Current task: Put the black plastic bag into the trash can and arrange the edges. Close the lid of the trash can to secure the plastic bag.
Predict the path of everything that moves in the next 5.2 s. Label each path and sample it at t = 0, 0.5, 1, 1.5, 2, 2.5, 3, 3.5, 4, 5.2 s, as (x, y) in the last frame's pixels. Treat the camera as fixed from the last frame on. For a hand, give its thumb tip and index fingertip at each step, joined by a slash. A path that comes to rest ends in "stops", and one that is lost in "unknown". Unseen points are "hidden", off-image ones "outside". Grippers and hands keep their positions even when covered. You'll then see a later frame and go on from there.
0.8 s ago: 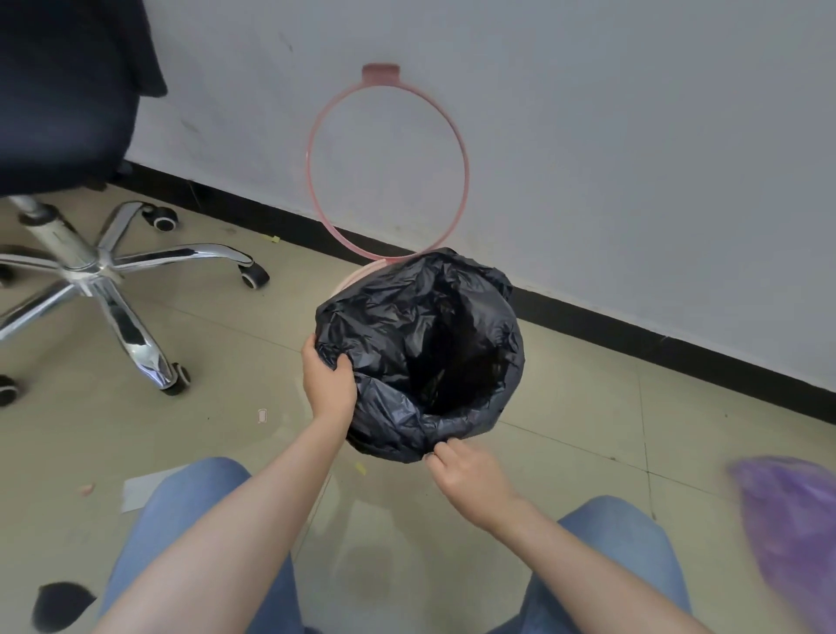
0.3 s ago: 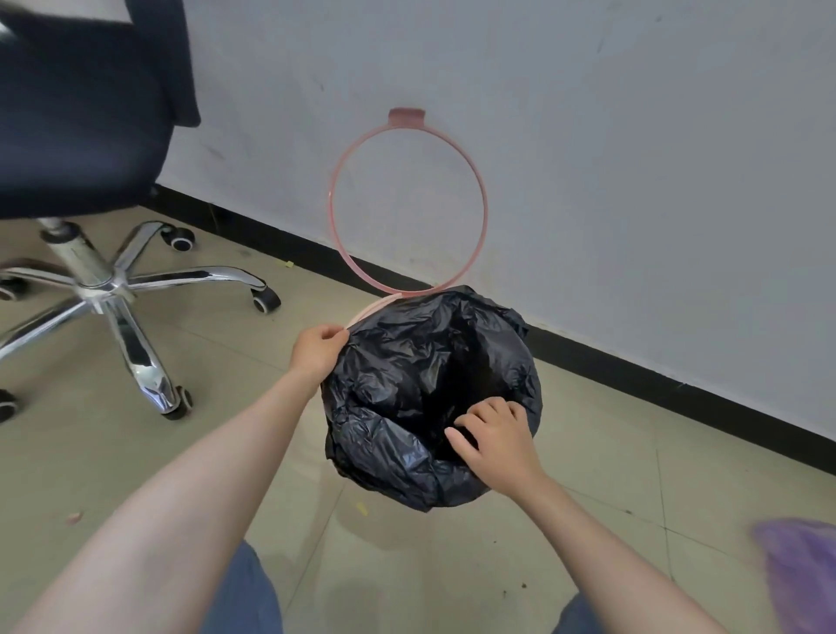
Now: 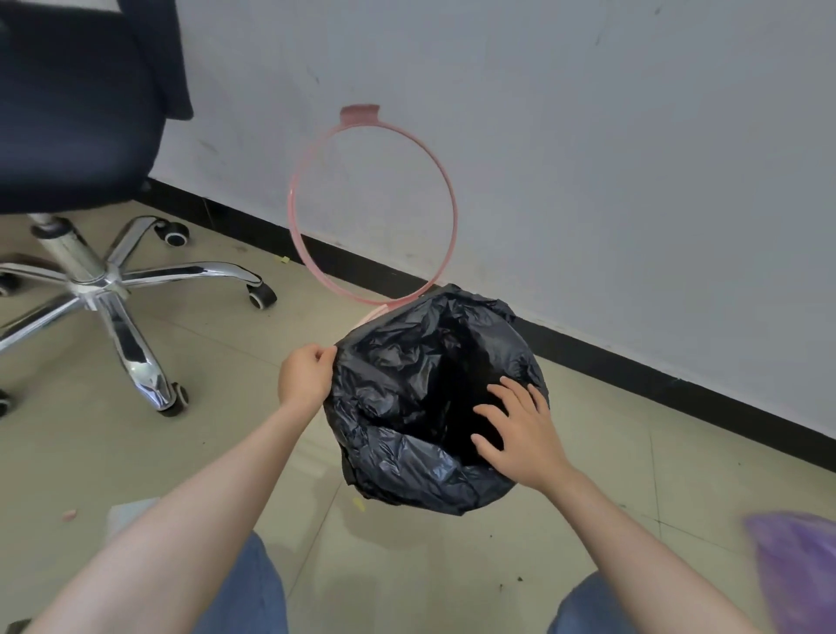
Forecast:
black plastic bag: (435, 399) (434, 395) (440, 398) (457, 406) (455, 408) (453, 408) (449, 409) (450, 408) (466, 402) (513, 384)
pink ring lid: (374, 212) (374, 212) (374, 212) (374, 212) (374, 212) (374, 212) (374, 212) (374, 212) (374, 212) (528, 211)
pink trash can: (431, 405) (432, 392) (437, 398) (460, 405) (460, 407) (480, 402) stops
left hand: (326, 346)/(322, 371) (328, 326)/(332, 343) (326, 325)/(331, 335) (372, 358)/(372, 336) (391, 364)/(364, 323) (379, 411)/(394, 373) (403, 447)/(404, 410) (431, 471)/(403, 467) (429, 293)/(434, 284) (423, 231)/(393, 168)
right hand: (472, 431)/(474, 406) (437, 333)/(436, 305) (441, 308)/(444, 290) (526, 354)/(519, 348) (538, 358)/(537, 371) (504, 450)/(492, 415) (461, 396)/(443, 372) (485, 467)/(484, 470) (537, 315)/(527, 328) (559, 236)/(566, 196)

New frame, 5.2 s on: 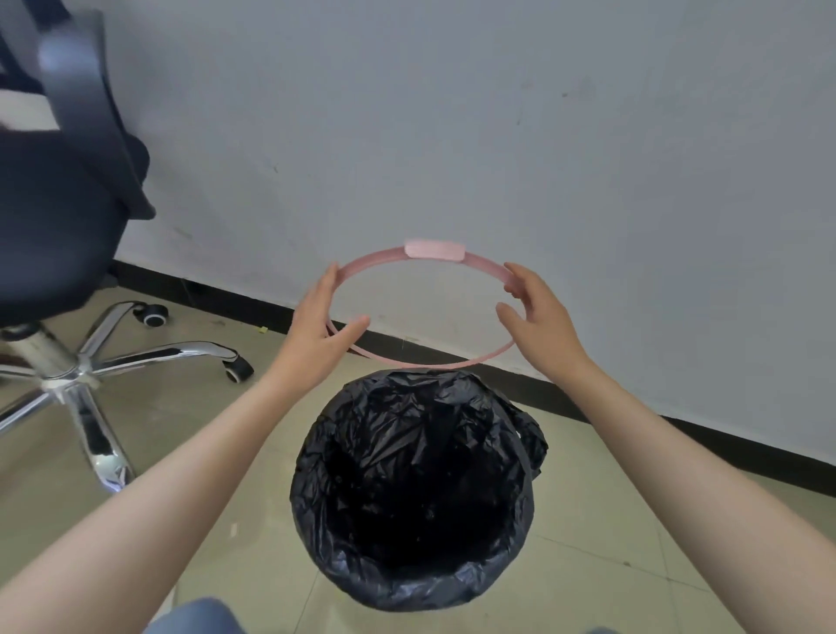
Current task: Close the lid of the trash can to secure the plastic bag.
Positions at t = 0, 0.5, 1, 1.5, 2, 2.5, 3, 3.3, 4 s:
black plastic bag: (415, 488) (415, 488) (415, 488) (415, 488) (415, 488) (415, 488) (462, 428) stops
pink ring lid: (426, 307) (424, 433) (438, 441) (453, 439) (451, 435) (445, 430) (446, 437) (446, 441) (446, 423)
pink trash can: (413, 494) (413, 494) (413, 494) (413, 494) (413, 494) (413, 494) (453, 443) stops
left hand: (364, 311)/(332, 254) (346, 510)/(313, 422) (362, 530)/(328, 451) (354, 501)/(349, 425) (404, 536)/(417, 474) (391, 441)/(377, 400) (343, 381)/(364, 396) (375, 385)/(388, 397) (382, 445)/(355, 404)
right hand: (498, 302)/(501, 264) (432, 502)/(423, 475) (440, 531)/(437, 519) (446, 537)/(441, 512) (442, 535)/(435, 507) (516, 423)/(513, 409) (541, 393)/(528, 376) (514, 401)/(506, 406) (531, 433)/(535, 412)

